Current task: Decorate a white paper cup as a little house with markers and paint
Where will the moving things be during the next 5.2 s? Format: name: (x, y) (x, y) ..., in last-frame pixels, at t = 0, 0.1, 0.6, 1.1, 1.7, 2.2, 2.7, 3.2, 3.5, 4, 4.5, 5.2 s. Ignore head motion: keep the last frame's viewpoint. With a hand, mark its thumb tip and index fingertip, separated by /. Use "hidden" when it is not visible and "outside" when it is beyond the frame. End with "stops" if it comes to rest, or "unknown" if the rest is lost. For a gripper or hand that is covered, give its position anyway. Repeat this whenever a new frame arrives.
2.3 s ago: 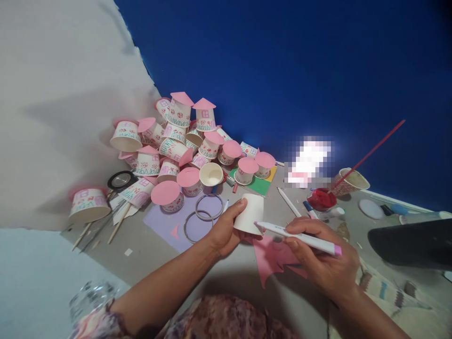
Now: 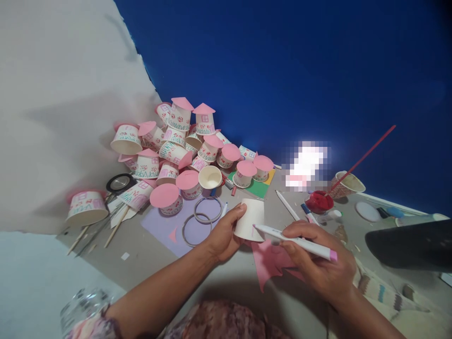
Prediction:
white marker with pink end: (297, 242) (300, 240) (295, 253) (298, 250) (295, 256) (301, 254) (298, 259) (301, 263) (303, 262) (306, 265) (306, 267) (305, 273)
right hand: (287, 236)/(284, 241) (289, 235)/(286, 239) (282, 248)/(279, 254) (287, 241)/(281, 249) (282, 250)/(279, 256) (288, 247)/(285, 253) (283, 253)/(281, 259) (284, 256)/(282, 270) (285, 254)/(282, 262) (287, 257)/(284, 269) (287, 258)/(284, 277) (288, 262)/(287, 284)

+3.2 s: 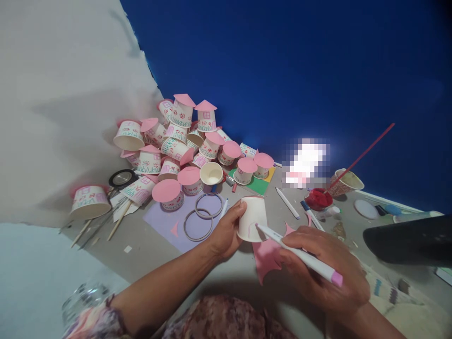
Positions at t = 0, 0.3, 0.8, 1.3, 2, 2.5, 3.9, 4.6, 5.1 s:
white marker with pink end: (299, 252) (301, 252) (304, 254) (305, 256) (303, 261) (308, 255) (300, 258) stops
left hand: (250, 201)/(260, 201) (249, 201)/(259, 201) (248, 202)/(258, 200) (248, 201)/(260, 201) (247, 198)/(258, 200) (248, 201)/(259, 201) (256, 209)/(262, 206) stops
right hand: (283, 246)/(282, 260) (284, 244)/(281, 252) (286, 247)/(283, 259) (286, 248)/(283, 267) (287, 251)/(286, 272) (290, 244)/(287, 261) (282, 247)/(279, 268) (282, 249)/(281, 268) (285, 249)/(280, 264)

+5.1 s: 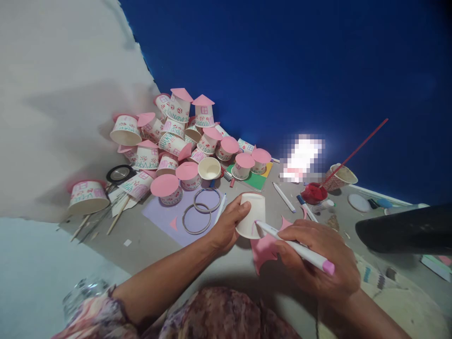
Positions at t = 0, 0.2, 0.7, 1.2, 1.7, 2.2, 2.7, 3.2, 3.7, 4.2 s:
left hand: (252, 202)/(260, 199) (250, 200)/(259, 197) (250, 202)/(260, 198) (249, 198)/(260, 199) (245, 195)/(257, 198) (253, 201)/(260, 200) (252, 199)/(261, 199) (249, 197)/(260, 201) (247, 196)/(261, 201) (250, 199)/(261, 202)
right hand: (280, 237)/(275, 252) (283, 234)/(278, 247) (284, 236)/(280, 250) (288, 237)/(284, 251) (283, 240)/(283, 256) (278, 240)/(275, 252) (283, 235)/(279, 244) (282, 239)/(280, 251) (284, 242)/(282, 254) (283, 239)/(279, 250)

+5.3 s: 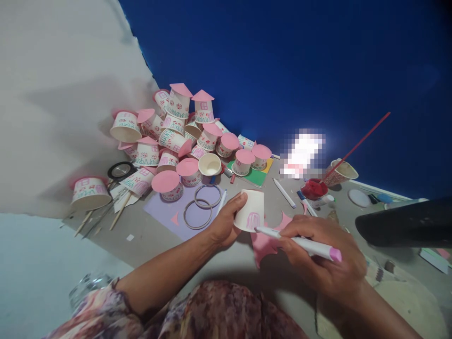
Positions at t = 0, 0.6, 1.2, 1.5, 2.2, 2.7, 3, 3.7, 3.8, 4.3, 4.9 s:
white paper cup with pink door drawing: (250, 211) (251, 211) (248, 201) (250, 201) (260, 188) (264, 194) (261, 194) (269, 198) stops
white marker with pink end: (298, 243) (294, 245) (290, 201) (283, 199) (291, 198) stops
white marker with teal end: (310, 208) (310, 208) (310, 208) (310, 208) (310, 208) (310, 208) (310, 208) (302, 210) (300, 218) (304, 231) (374, 216)
blue marker cap: (301, 195) (301, 195) (301, 195) (301, 195) (301, 195) (301, 195) (301, 195) (289, 190) (284, 199) (269, 228) (219, 206)
left hand: (250, 193)/(260, 196) (252, 194)/(260, 196) (243, 186)/(254, 193) (244, 187)/(253, 192) (257, 205)/(250, 179) (265, 216)/(249, 181) (260, 214)/(250, 183) (254, 205)/(253, 185) (251, 202)/(254, 183) (273, 229)/(276, 229) (231, 204)/(230, 209)
right hand: (284, 231)/(281, 243) (280, 235)/(277, 247) (287, 214)/(283, 203) (285, 211)/(278, 206) (320, 199)/(312, 201) (320, 215)/(327, 225) (329, 201)/(332, 215) (305, 217)/(305, 225) (304, 227)/(305, 233) (306, 243)/(290, 230) (369, 203)/(353, 218)

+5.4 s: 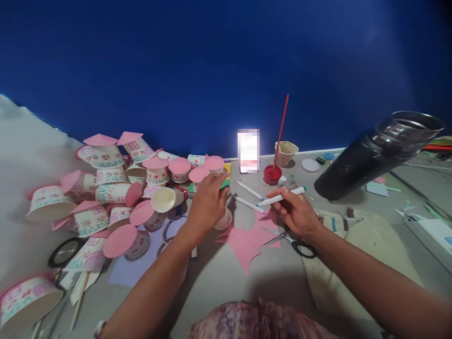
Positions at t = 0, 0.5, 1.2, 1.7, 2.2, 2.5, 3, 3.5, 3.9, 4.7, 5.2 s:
white paper cup with pink door drawing: (225, 220) (219, 216) (220, 204) (228, 212) (237, 219) (228, 210) stops
white marker with teal end: (280, 197) (277, 203) (274, 199) (278, 195) (259, 211) (260, 204) (258, 196) (258, 197) (258, 197) (260, 205) (261, 205)
blue marker cap: (196, 221) (204, 204) stops
left hand: (226, 189)/(233, 184) (215, 230)/(216, 213) (213, 220)/(208, 190) (226, 227)/(219, 194) (230, 231)/(229, 201) (217, 219)/(227, 202) (202, 209)/(203, 205) (203, 211)/(206, 206) (200, 211)/(206, 210) (201, 211)/(205, 206) (204, 209)/(207, 209)
right hand: (279, 187)/(269, 198) (269, 198)/(267, 206) (267, 196)/(268, 202) (271, 193)/(265, 195) (251, 249)/(246, 203) (258, 219)/(248, 202) (260, 208)/(253, 208) (260, 210)/(256, 214) (259, 209)/(256, 214) (262, 211)/(254, 197) (262, 210)/(254, 200)

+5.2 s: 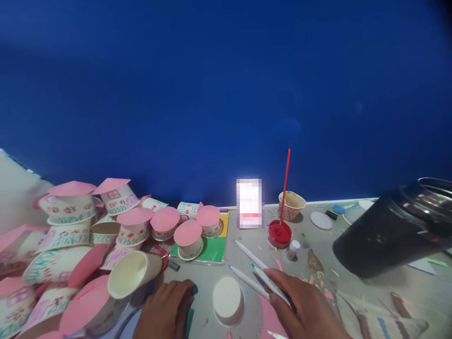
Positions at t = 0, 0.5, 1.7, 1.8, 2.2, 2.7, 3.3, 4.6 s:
white paper cup with pink door drawing: (227, 299) (227, 299) (227, 299) (227, 299) (227, 299) (227, 299) (227, 299) (228, 282)
white marker with teal end: (270, 284) (271, 278) (272, 274) (274, 274) (277, 282) (275, 275) (283, 268) (275, 275)
left hand: (190, 291)/(193, 289) (187, 295)/(193, 285) (182, 295)/(189, 282) (185, 293)/(189, 280) (180, 289)/(187, 278) (185, 289)/(191, 281) (188, 302)/(193, 298) (232, 311)/(221, 270)
right hand: (273, 295)/(261, 274) (275, 288)/(262, 271) (278, 283)/(265, 270) (278, 282)/(265, 270) (278, 289)/(268, 274) (279, 290)/(272, 269) (281, 276)/(277, 267) (279, 280)/(277, 278)

